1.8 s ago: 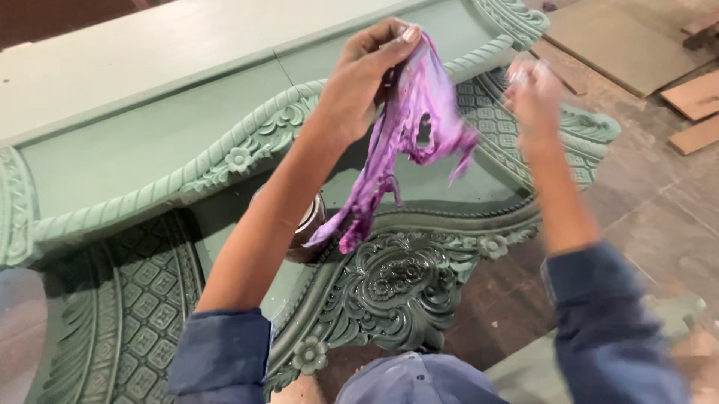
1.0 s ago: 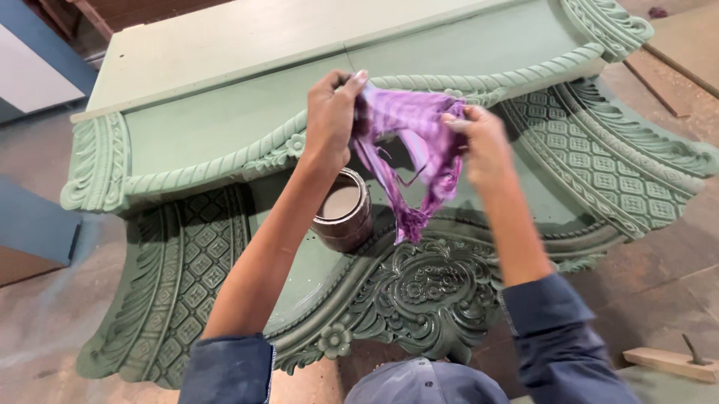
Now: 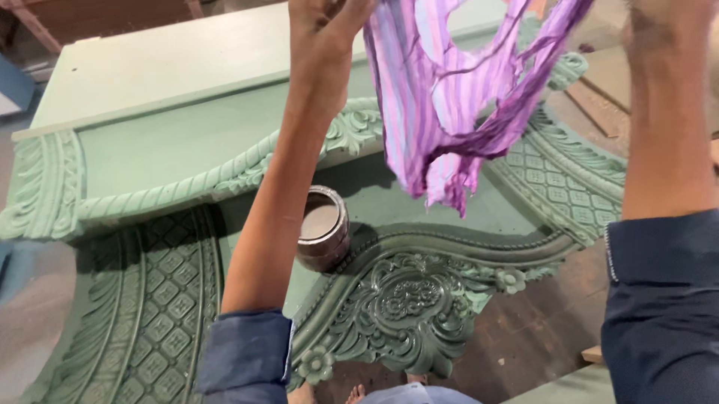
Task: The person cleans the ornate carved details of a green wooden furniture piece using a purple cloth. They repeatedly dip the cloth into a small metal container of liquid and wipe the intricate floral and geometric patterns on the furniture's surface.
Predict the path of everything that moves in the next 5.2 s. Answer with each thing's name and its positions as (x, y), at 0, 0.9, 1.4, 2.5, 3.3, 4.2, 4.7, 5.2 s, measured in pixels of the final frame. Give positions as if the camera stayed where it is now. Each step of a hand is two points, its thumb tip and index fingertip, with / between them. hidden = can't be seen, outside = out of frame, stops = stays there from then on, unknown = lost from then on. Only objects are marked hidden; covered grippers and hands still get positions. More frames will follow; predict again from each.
purple striped cloth: (455, 95) (423, 105) (392, 162) (326, 160) (459, 178) (425, 220) (405, 224) (436, 235)
left hand: outside/(369, 0) (420, 36)/outside (382, 95)/(396, 34) (253, 51)/(264, 63) (439, 209)/(445, 188) (407, 219)/(394, 206) (389, 221)/(395, 217) (402, 231)/(395, 226)

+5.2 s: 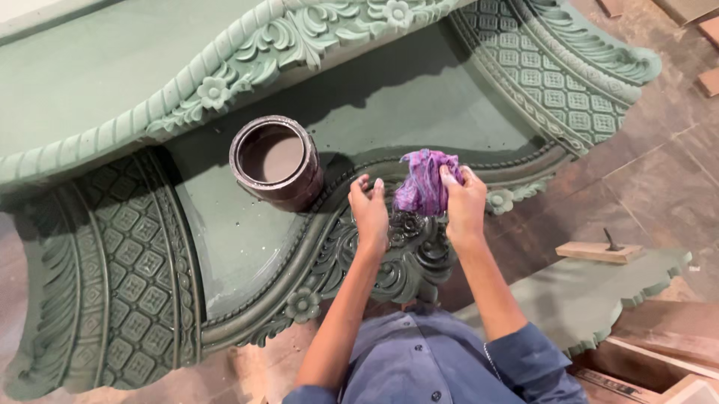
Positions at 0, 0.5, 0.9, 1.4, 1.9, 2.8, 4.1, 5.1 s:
purple striped cloth: (425, 183) (423, 193) (422, 188) (427, 183) (425, 189) (443, 189) (276, 148) (280, 190)
left hand: (386, 180)/(378, 175) (395, 186)/(395, 183) (406, 192)/(402, 193) (398, 187)/(382, 173) (413, 187)/(417, 183) (421, 187)/(420, 181) (284, 251)/(282, 244) (276, 248)/(275, 243)
right hand: (440, 169)/(437, 171) (449, 172)/(437, 173) (442, 174)/(432, 175) (431, 181)/(434, 167) (450, 183)/(442, 167) (450, 177)/(440, 169) (276, 155)/(265, 150) (260, 175)/(261, 182)

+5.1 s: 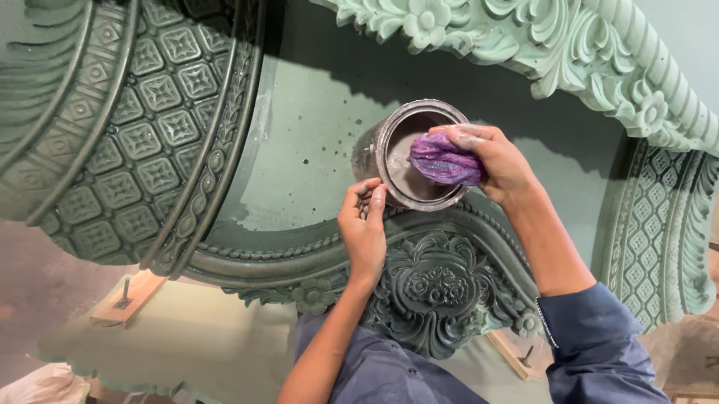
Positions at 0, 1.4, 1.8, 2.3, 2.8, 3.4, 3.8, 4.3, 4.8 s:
purple striped cloth: (445, 158) (512, 125) (502, 185) (503, 295) (495, 275) (509, 260) (508, 264) (504, 274) (500, 265)
left hand: (379, 190)/(379, 182) (377, 192)/(375, 185) (427, 198)/(428, 194) (471, 242)/(472, 237) (473, 246)/(474, 241) (465, 248)/(464, 242) (462, 249)/(461, 243) (460, 248)/(460, 241) (459, 245)/(458, 238)
right hand: (451, 132)/(432, 131) (509, 121)/(514, 102) (521, 190)/(503, 164) (500, 295)/(504, 284) (492, 284)/(498, 268) (494, 279)/(502, 256) (496, 283)/(510, 258) (488, 289)/(496, 267) (489, 279)/(499, 258)

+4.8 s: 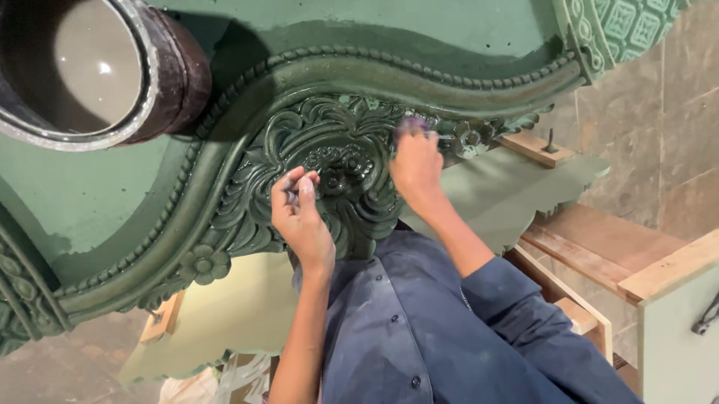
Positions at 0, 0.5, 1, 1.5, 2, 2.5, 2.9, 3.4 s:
purple striped cloth: (412, 129) (374, 114) (367, 106) (344, 105) (351, 106) (356, 130) (369, 153) (370, 193)
left hand: (304, 182)/(300, 171) (303, 182)/(300, 170) (270, 187)/(265, 175) (259, 183)/(255, 170) (272, 178)/(268, 164) (270, 183)/(268, 168) (277, 185)/(273, 170) (293, 196)/(288, 181)
right hand: (408, 156)/(406, 121) (382, 146)/(373, 113) (372, 132)/(364, 101) (357, 121)/(350, 108) (361, 143)/(348, 115) (340, 150)/(343, 138) (383, 176)/(364, 152) (377, 211)/(361, 191)

